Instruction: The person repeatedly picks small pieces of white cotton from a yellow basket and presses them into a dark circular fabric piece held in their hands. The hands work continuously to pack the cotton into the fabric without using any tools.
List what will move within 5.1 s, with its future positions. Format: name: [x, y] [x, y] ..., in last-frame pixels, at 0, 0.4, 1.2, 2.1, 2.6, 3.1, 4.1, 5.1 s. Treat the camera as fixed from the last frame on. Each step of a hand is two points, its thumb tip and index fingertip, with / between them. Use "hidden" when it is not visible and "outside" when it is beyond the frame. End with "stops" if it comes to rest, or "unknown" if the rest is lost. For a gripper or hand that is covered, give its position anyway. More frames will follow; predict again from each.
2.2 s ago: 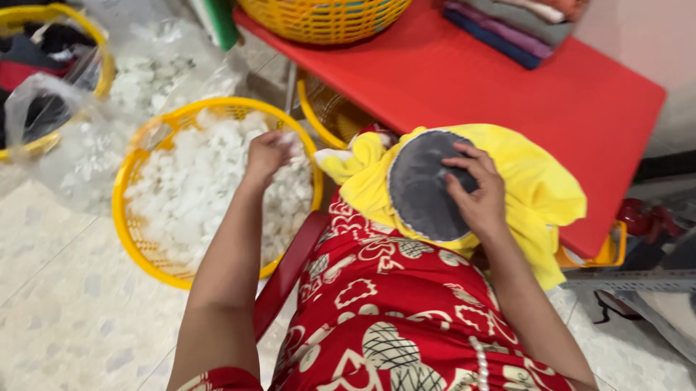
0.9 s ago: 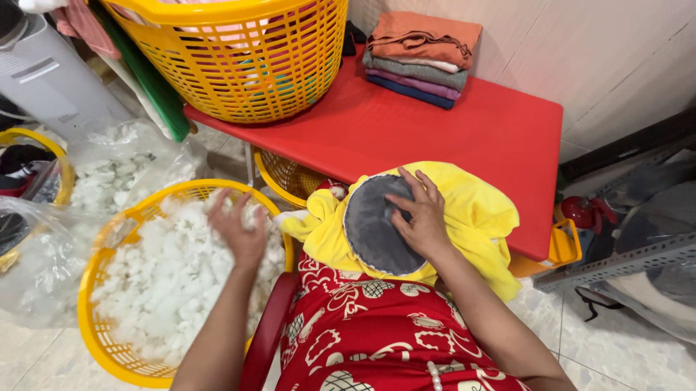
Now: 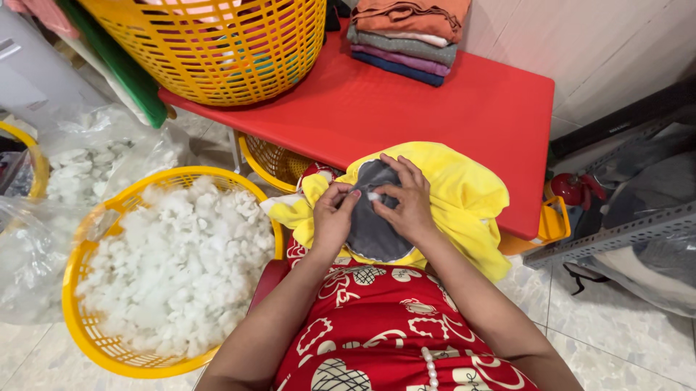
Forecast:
small white cotton tuft: [373, 197] [374, 196] [376, 197] [371, 196] [371, 199] [382, 201] [379, 187] [302, 175]
left hand: [358, 192]/[356, 191] [352, 195]/[347, 195] [379, 210]/[373, 190] [370, 213]/[361, 186] [372, 216]/[359, 187] [370, 216]/[361, 189] [374, 200]/[370, 196] [296, 182]/[297, 173]
right hand: [375, 207]/[377, 197] [383, 203]/[382, 193] [396, 203]/[390, 173] [380, 204]/[377, 184] [381, 201]/[380, 197] [403, 197]/[401, 197] [392, 190]/[392, 185] [359, 206]/[351, 192]

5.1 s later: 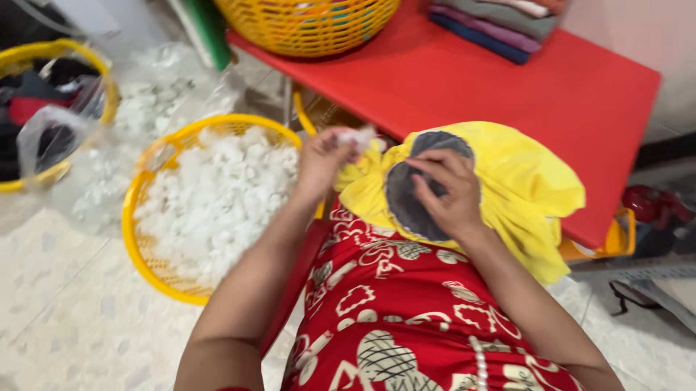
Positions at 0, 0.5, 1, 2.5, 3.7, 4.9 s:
small white cotton tuft: hidden [428, 173] [427, 167] [438, 172] [418, 181] [402, 174]
left hand: [350, 144]/[352, 135] [219, 175]/[205, 174] [421, 181]/[417, 156] [417, 195]/[412, 164] [418, 184]/[424, 170] [402, 169]/[404, 165]
right hand: [416, 179]/[412, 163] [457, 172]/[451, 159] [440, 181]/[443, 158] [450, 179]/[454, 149] [430, 183]/[424, 169] [446, 171]/[444, 163]

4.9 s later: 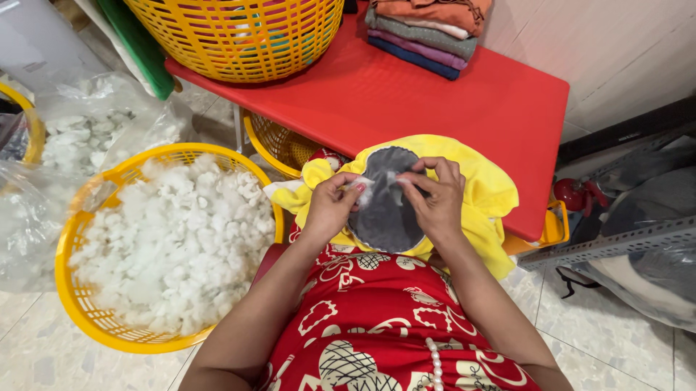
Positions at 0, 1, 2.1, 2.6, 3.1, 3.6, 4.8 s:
small white cotton tuft: [363, 191] [378, 204] [221, 222] hidden hidden hidden hidden
left hand: [363, 187]/[365, 183] [380, 209]/[372, 161] [226, 219]/[232, 216] [268, 287]/[267, 276] [272, 288]/[271, 282] [237, 255]/[222, 240] [196, 242]/[207, 231]
right hand: [402, 186]/[400, 178] [392, 199]/[385, 190] [259, 235]/[229, 202] [270, 251]/[245, 227] [277, 254]/[256, 233] [305, 223]/[282, 200] [416, 193]/[403, 181]

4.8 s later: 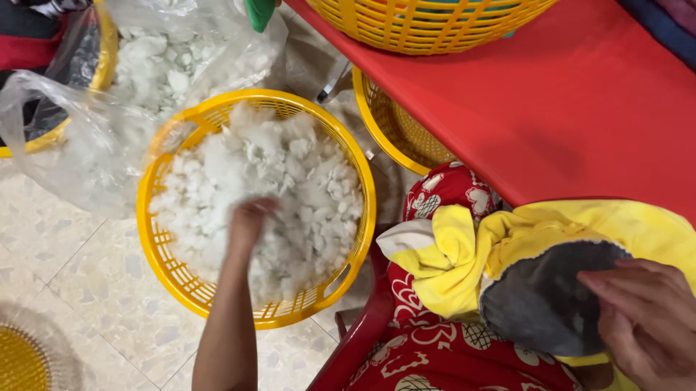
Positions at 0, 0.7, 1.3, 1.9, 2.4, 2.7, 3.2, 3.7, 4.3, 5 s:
yellow plush fabric with dark gray circle: [565, 291] [551, 292] [544, 280] [569, 304] [584, 306] [597, 306] [602, 306] [578, 285] [576, 291] [581, 301]
left hand: [265, 206]/[278, 196] [314, 182]/[308, 164] [308, 170]/[304, 147] [324, 201]/[317, 188] [349, 194]/[339, 155] [512, 249]/[532, 207] [570, 312]/[569, 255] [524, 257]/[520, 242] [534, 261]/[537, 239] [539, 278]/[556, 265]
right hand: [605, 296]/[597, 277] [593, 289]/[580, 270] [569, 264]/[568, 244] [573, 275]/[569, 255] [570, 295]/[604, 251] [578, 290]/[624, 254] [580, 302]/[619, 280] [597, 277]/[605, 267] [564, 283]/[570, 273] [587, 289]/[583, 285]

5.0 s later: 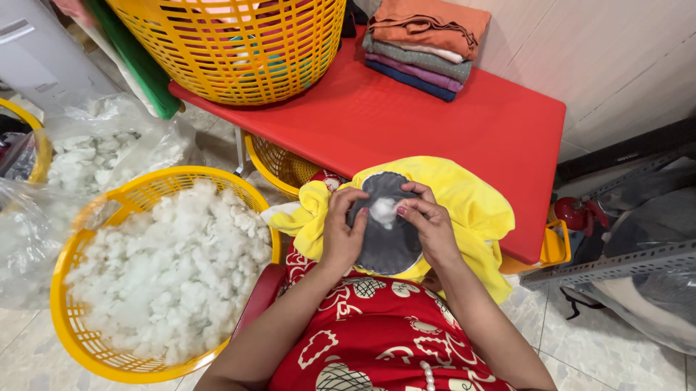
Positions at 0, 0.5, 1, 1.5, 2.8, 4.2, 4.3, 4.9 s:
small white cotton tuft: [384, 212] [382, 206] [381, 209] [373, 204] [369, 200] [370, 205] [366, 203] [355, 208]
left hand: [365, 210]/[365, 195] [377, 209]/[372, 201] [375, 209]/[374, 208] [368, 198]/[370, 199] [361, 206]/[367, 199] [356, 202]/[361, 198] [353, 201]/[362, 199] [354, 202]/[356, 196]
right hand: [399, 212]/[397, 211] [389, 219]/[390, 200] [389, 221]/[390, 203] [385, 223]/[389, 200] [373, 218]/[371, 204] [387, 210]/[388, 205] [378, 213]/[379, 207] [381, 204]/[380, 193]

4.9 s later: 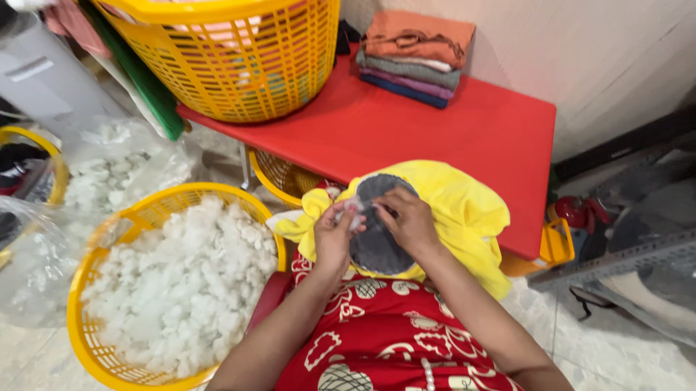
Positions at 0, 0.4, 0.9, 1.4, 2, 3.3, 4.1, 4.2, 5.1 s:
small white cotton tuft: hidden hidden hidden hidden hidden [381, 212] [374, 204] [373, 204] [359, 208]
left hand: [351, 207]/[353, 202] [354, 208]/[356, 202] [354, 206]/[356, 203] [363, 211]/[363, 205] [375, 210]/[377, 201] [208, 239]/[199, 252] [377, 217]/[369, 202] [377, 212]/[369, 201] [352, 205]/[350, 204]
right hand: [376, 207]/[375, 197] [400, 203]/[398, 199] [380, 223]/[383, 215] [376, 209]/[381, 199] [377, 204]/[377, 199] [376, 220]/[374, 199] [387, 213]/[393, 205] [387, 212]/[393, 205] [381, 218]/[378, 198]

